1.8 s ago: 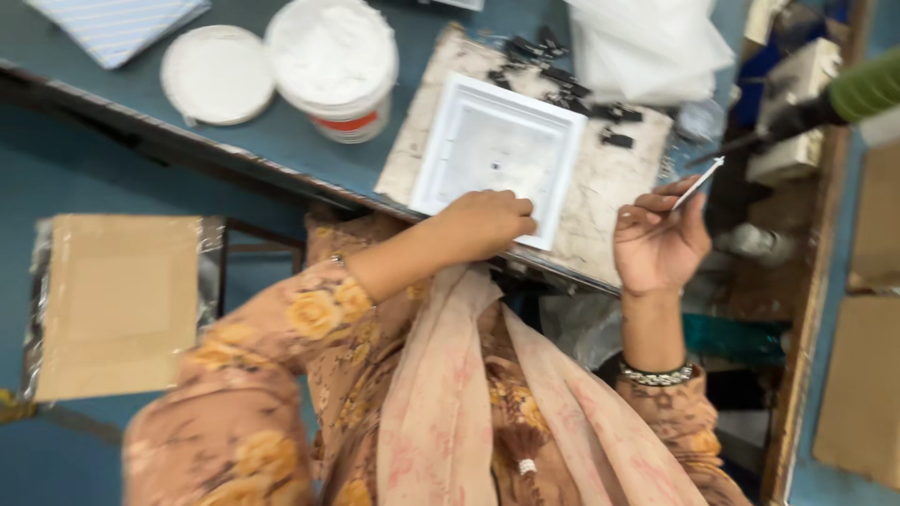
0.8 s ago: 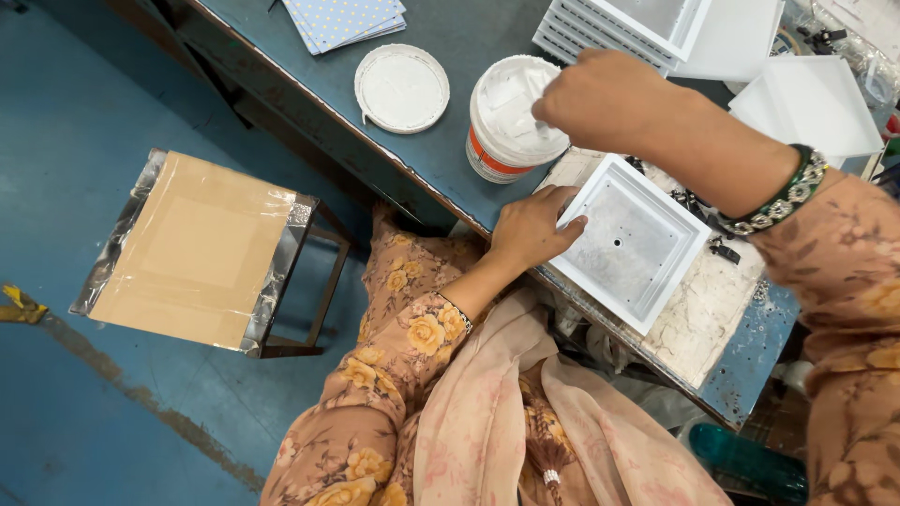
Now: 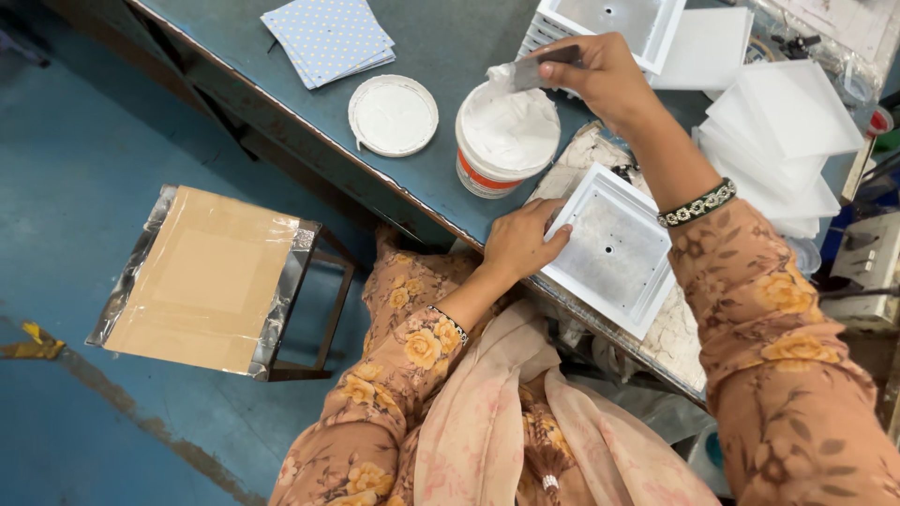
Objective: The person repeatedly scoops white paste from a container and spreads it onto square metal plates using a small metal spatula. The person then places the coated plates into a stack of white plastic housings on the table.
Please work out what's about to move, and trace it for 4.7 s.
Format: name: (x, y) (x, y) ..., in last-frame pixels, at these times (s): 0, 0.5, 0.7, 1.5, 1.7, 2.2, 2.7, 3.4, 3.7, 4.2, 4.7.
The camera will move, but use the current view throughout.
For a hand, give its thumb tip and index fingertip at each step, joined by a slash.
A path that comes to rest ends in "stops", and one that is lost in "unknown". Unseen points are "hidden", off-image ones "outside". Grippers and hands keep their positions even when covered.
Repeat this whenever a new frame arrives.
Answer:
small metal spatula: (541, 69) (662, 215) (625, 228) (604, 226) (595, 248) (603, 218) (600, 211) (583, 267) (592, 277) (635, 263) (609, 223)
left hand: (566, 228)/(563, 201) (567, 212)/(553, 199) (573, 214)/(567, 198) (576, 221)/(577, 196) (577, 220)/(576, 197) (574, 217)/(577, 194) (575, 215)/(577, 192) (572, 213)/(574, 192) (565, 214)/(567, 192) (553, 207)/(555, 185) (550, 213)/(551, 192)
right hand: (531, 68)/(522, 55) (654, 217)/(642, 207) (626, 234)/(619, 221) (617, 242)/(605, 224) (612, 266)/(596, 246) (612, 228)/(602, 215) (612, 222)/(602, 211) (599, 296)/(577, 269) (623, 306)/(594, 289) (665, 280)/(645, 265) (617, 250)/(606, 227)

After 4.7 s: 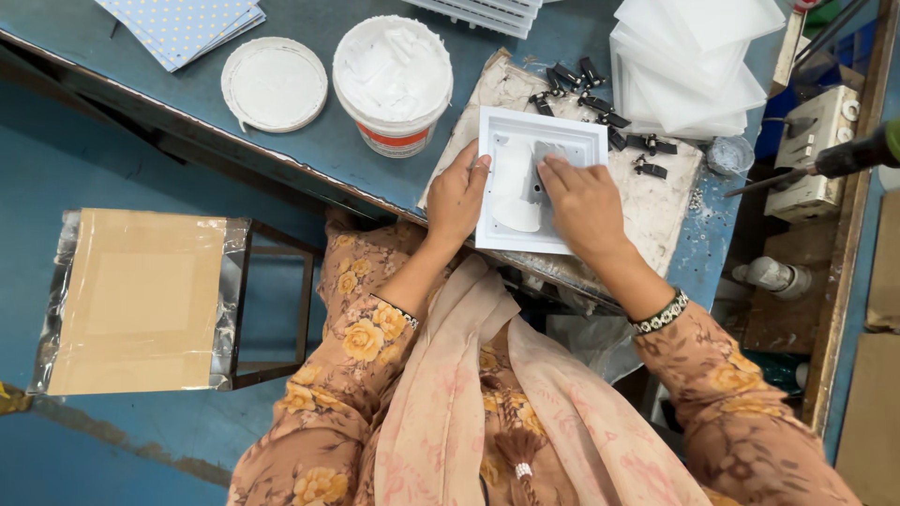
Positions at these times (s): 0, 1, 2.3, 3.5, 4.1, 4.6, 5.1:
small metal spatula: (548, 157) (555, 166) (577, 160) (565, 220) (627, 191) (596, 187) (577, 268)
white square plastic housing: (541, 181) (557, 192) (554, 190) (548, 186) (542, 207) (552, 211) (554, 212)
left hand: (486, 159)/(484, 136) (509, 172)/(499, 145) (505, 172)/(493, 142) (495, 172)/(483, 146) (482, 248)/(470, 248) (503, 197)/(492, 187) (502, 204)/(494, 189)
right hand: (561, 184)/(546, 162) (573, 183)/(556, 170) (599, 165)/(582, 156) (572, 247)/(562, 223) (617, 195)/(616, 178) (606, 196)/(595, 183) (602, 285)/(583, 264)

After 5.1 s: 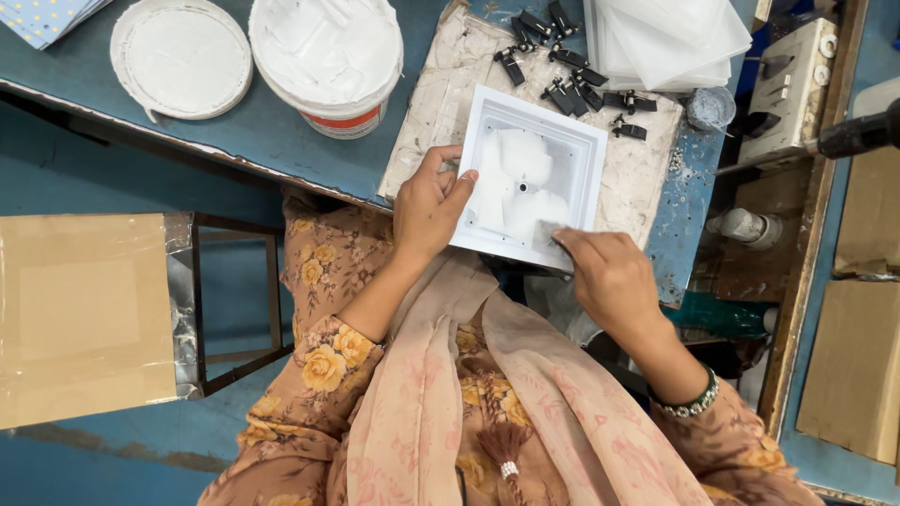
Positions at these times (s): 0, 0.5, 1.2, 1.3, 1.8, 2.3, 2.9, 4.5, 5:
small metal spatula: (554, 238) (567, 136) (576, 174) (573, 150) (562, 209) (555, 236) (583, 193) (538, 61) outside
square metal LED plate: (45, 14) (45, 14) (45, 14) (45, 14) (45, 14) (45, 14) (45, 14) hidden outside
left hand: (472, 175)/(462, 158) (477, 170)/(468, 156) (476, 171)/(466, 154) (476, 170)/(466, 153) (474, 171)/(464, 154) (471, 174)/(461, 156) (485, 155)/(461, 119) unknown
right hand: (580, 252)/(561, 233) (579, 144)/(568, 132) (590, 186)/(581, 174) (584, 161)/(575, 150) (596, 220)/(572, 205) (587, 245)/(568, 234) (592, 202)/(595, 189) (540, 72)/(527, 42) outside

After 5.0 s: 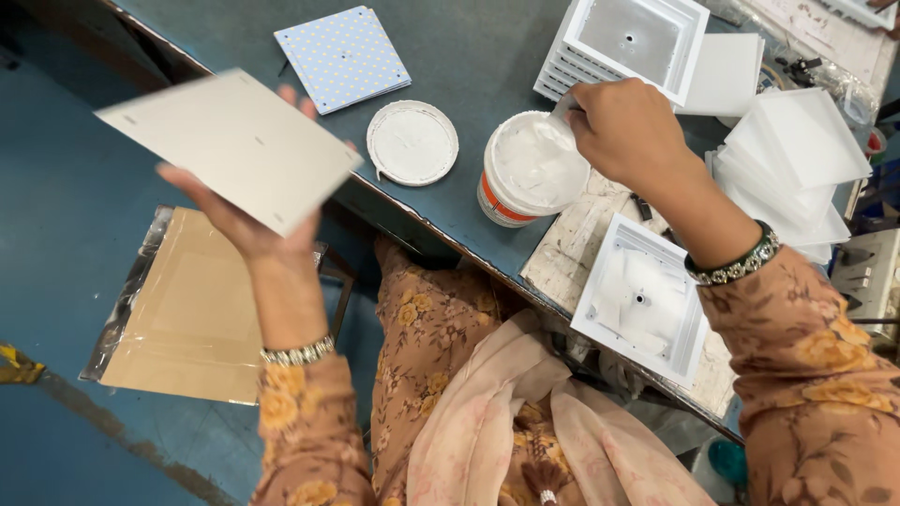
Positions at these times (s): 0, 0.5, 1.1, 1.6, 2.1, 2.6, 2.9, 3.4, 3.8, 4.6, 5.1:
small metal spatula: (565, 110) (544, 128) (545, 154) (600, 130) (609, 146) (563, 225) (530, 246) (535, 310) (549, 326) (550, 230) (551, 255)
square metal LED plate: (232, 146) (315, 249) (379, 253) (410, 257) (495, 268) (540, 260) (538, 266) (519, 255) (504, 251) (535, 271) (539, 267)
left hand: (154, 171)/(219, 86) (223, 289)/(298, 186) (295, 275)/(380, 187) (320, 258)/(417, 194) (420, 255)/(520, 213) (488, 256)/(555, 222) (491, 268)/(535, 209) (462, 249)/(530, 210) (432, 243)/(514, 206) (491, 275)/(545, 217) (498, 270)/(557, 220)
right hand: (572, 119)/(576, 114) (553, 133)/(546, 127) (550, 160)/(535, 149) (606, 125)/(597, 116) (608, 153)/(598, 136) (576, 231)/(555, 213) (560, 267)/(544, 253) (565, 325)/(546, 318) (576, 345)/(563, 337) (588, 256)/(577, 245) (589, 271)/(573, 263)

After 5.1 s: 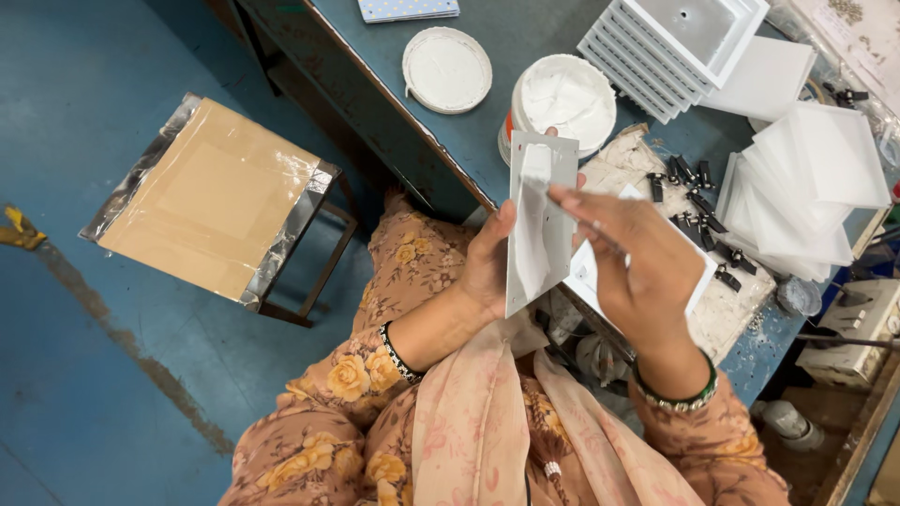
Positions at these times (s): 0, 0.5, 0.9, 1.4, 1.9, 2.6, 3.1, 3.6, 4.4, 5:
small metal spatula: (555, 195) (592, 192) (574, 210) (569, 243) (569, 273) (615, 241) (608, 188) (589, 241) (560, 281) (572, 252)
square metal LED plate: (541, 219) (551, 224) (555, 220) (547, 213) (537, 199) (538, 205) (563, 229) (552, 225) (508, 198) (544, 227)
left hand: (501, 206)/(570, 182) (517, 211)/(572, 190) (518, 206)/(573, 193) (500, 187)/(564, 184) (494, 172)/(556, 165) (485, 176)/(563, 165) (523, 204)/(586, 199) (513, 191)/(573, 178) (476, 173)/(511, 127) (505, 200)/(557, 160)
right hand: (589, 220)/(575, 204) (602, 198)/(597, 182) (584, 215)/(579, 202) (574, 251)/(575, 235) (585, 279)/(578, 265) (639, 257)/(633, 245) (619, 205)/(616, 191) (593, 255)/(592, 240) (592, 301)/(584, 283) (590, 255)/(589, 245)

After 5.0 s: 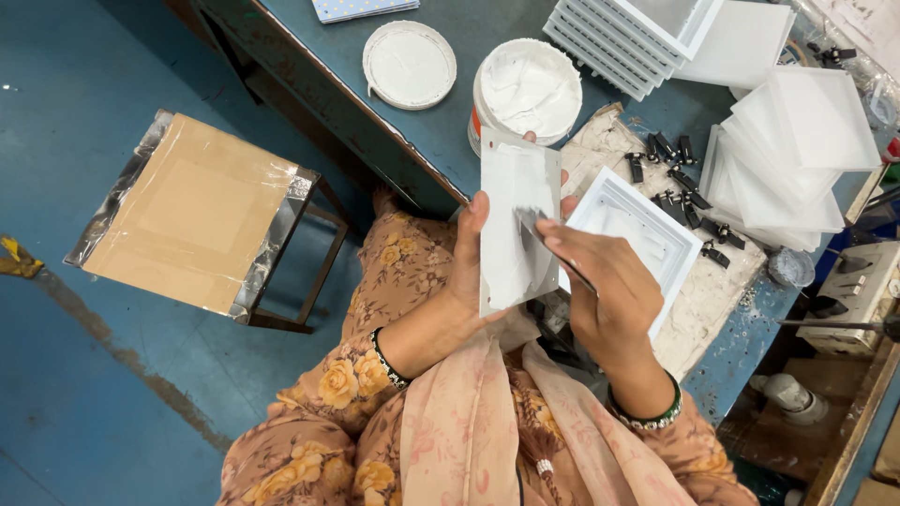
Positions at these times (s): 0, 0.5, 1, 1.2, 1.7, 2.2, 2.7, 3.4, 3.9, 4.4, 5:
small metal spatula: (548, 242) (550, 259) (529, 287) (541, 264) (539, 123) (535, 129) (545, 149) (509, 192) (507, 210) (531, 195) (526, 223)
square metal LED plate: (520, 218) (519, 217) (490, 198) (455, 178) (412, 187) (416, 177) (457, 199) (460, 198) (448, 179) (465, 179) (456, 162)
left hand: (475, 195)/(531, 148) (466, 189)/(528, 138) (439, 172)/(494, 135) (401, 156)/(448, 108) (351, 167)/(398, 115) (348, 161)/(409, 109) (392, 181)/(457, 114) (401, 167)/(464, 116) (379, 147)/(450, 97) (393, 145)/(468, 93) (398, 136)/(442, 90)
right hand: (567, 243)/(564, 234) (572, 267)/(564, 258) (549, 305)/(537, 291) (584, 280)/(574, 273) (572, 112)/(538, 114) (554, 132)/(533, 121) (560, 163)/(549, 144) (540, 205)/(530, 190) (530, 236)/(513, 221) (558, 211)/(545, 198) (548, 230)/(535, 216)

